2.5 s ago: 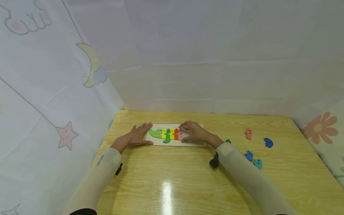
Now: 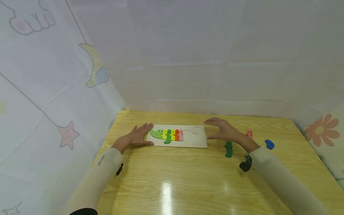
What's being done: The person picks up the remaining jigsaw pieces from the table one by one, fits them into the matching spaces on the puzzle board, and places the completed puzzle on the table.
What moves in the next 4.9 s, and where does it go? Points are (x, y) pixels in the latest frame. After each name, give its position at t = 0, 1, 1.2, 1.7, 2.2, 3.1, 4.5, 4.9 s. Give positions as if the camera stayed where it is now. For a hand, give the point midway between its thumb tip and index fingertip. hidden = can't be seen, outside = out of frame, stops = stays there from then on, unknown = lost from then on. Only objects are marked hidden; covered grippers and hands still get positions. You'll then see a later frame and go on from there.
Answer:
right hand: (209, 131) (228, 131) (231, 131) (238, 132) (243, 133) (250, 134) stops

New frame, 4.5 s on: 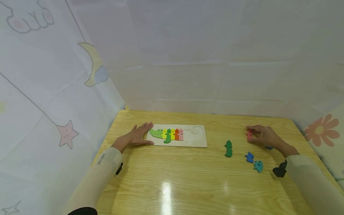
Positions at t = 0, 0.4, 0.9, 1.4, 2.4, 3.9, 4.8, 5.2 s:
coral pink puzzle piece: (249, 134) (249, 134) (246, 133) (243, 132) (236, 131) (221, 129) (213, 129) (210, 129)
right hand: (251, 135) (251, 135) (249, 133) (247, 132) (240, 130) (224, 129) (216, 130) (213, 130)

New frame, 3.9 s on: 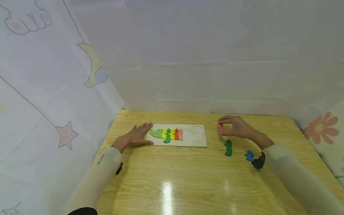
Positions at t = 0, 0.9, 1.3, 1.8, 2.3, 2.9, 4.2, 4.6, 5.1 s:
coral pink puzzle piece: (220, 128) (213, 128) (210, 128) (206, 129) (202, 129) (197, 130) (188, 133) (187, 134) (185, 134)
right hand: (223, 129) (215, 129) (212, 129) (208, 129) (205, 130) (199, 130) (190, 134) (188, 135) (187, 136)

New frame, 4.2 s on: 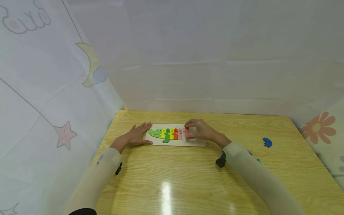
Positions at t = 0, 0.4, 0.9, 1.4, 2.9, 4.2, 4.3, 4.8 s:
right hand: (189, 134) (187, 135) (186, 136) (185, 136) (187, 135) (200, 137) (201, 137) (207, 138)

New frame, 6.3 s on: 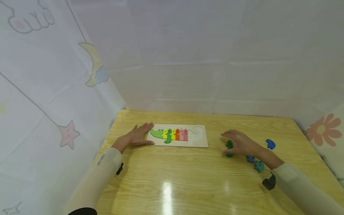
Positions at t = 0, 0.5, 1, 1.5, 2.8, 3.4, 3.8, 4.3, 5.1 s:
dark green crocodile leg puzzle piece: (230, 148) (230, 148) (230, 148) (230, 148) (226, 144) (222, 139) (219, 137) (217, 135) (208, 131)
right hand: (226, 144) (230, 147) (231, 149) (232, 150) (229, 144) (225, 140) (222, 137) (219, 135) (209, 133)

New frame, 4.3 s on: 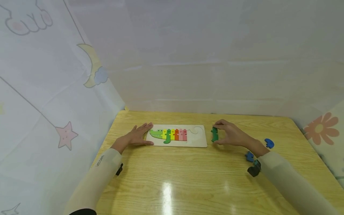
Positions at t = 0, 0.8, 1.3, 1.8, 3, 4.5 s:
dark green crocodile leg puzzle piece: (215, 134) (206, 133) (202, 132) (198, 132) (192, 134) (189, 136)
right hand: (218, 135) (208, 133) (204, 133) (200, 133) (194, 135) (191, 137)

